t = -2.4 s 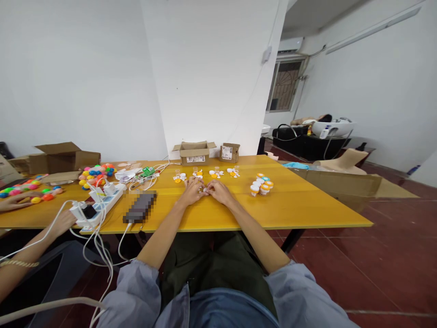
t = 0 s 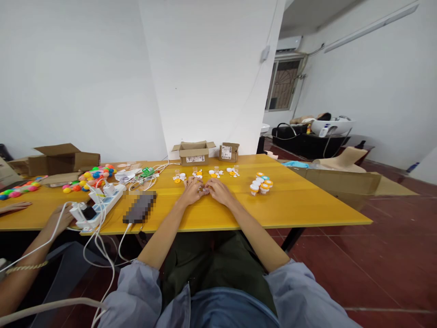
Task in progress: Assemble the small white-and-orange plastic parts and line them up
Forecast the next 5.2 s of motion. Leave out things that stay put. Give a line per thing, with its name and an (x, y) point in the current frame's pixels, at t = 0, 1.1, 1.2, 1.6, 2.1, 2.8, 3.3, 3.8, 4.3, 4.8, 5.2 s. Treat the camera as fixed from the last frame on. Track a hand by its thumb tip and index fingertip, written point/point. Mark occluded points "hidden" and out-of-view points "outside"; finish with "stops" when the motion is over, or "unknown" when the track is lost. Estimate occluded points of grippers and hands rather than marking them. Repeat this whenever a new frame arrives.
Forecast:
left hand: (208, 193)/(205, 192) (207, 190)/(207, 185) (207, 191)/(207, 186) (205, 192)/(207, 194) (202, 191)/(206, 193) (202, 189)/(205, 190) (202, 185)/(203, 187) (203, 187)/(204, 189) (200, 189)/(204, 192) (194, 183)/(198, 180) (197, 184)/(200, 183)
right hand: (206, 189)/(202, 191) (206, 185)/(205, 185) (208, 184)/(207, 184) (211, 183)/(209, 182) (207, 187)/(205, 188) (205, 187)/(201, 188) (201, 189)/(200, 189) (205, 190)/(204, 190) (206, 190)/(205, 191) (214, 182)/(208, 179) (207, 184)/(202, 184)

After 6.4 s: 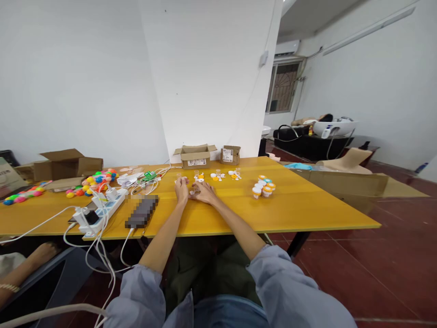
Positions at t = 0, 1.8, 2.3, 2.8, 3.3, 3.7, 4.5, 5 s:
small white-and-orange plastic parts: (190, 190) (186, 190) (178, 191) (176, 192) (174, 192) stops
left hand: (183, 178)/(187, 180) (181, 178)/(177, 174) (172, 175)/(171, 172) (169, 172)/(171, 169) (171, 174)/(172, 172) (197, 185)/(200, 180) (202, 189)/(202, 181) (196, 187)/(194, 183)
right hand: (188, 197)/(190, 188) (186, 195)/(185, 193) (178, 196)/(177, 194) (170, 196)/(167, 194) (174, 191)/(169, 181) (200, 183)/(196, 182) (208, 192)/(204, 190) (250, 195)/(248, 193)

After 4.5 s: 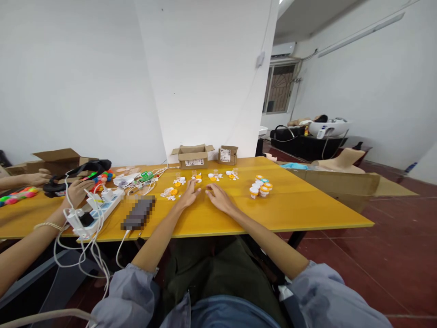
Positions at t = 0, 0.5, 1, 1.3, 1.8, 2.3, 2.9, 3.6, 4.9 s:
small cup with white-and-orange lid: (254, 191) (254, 191) (254, 190) (253, 189) (229, 193) (204, 190) stops
left hand: (200, 189)/(200, 182) (193, 188)/(192, 183) (193, 189)/(191, 184) (200, 192)/(201, 185) (204, 192)/(206, 189) (207, 192)/(206, 190) (207, 192)/(206, 189) (208, 197)/(204, 191) (208, 197)/(203, 192)
right hand: (205, 192)/(202, 190) (248, 195)/(245, 193) (245, 193)/(240, 189) (248, 194)/(246, 192) (228, 199)/(224, 192) (202, 197)/(202, 191) (202, 195)/(203, 191) (203, 190)/(205, 192) (203, 191)/(204, 193)

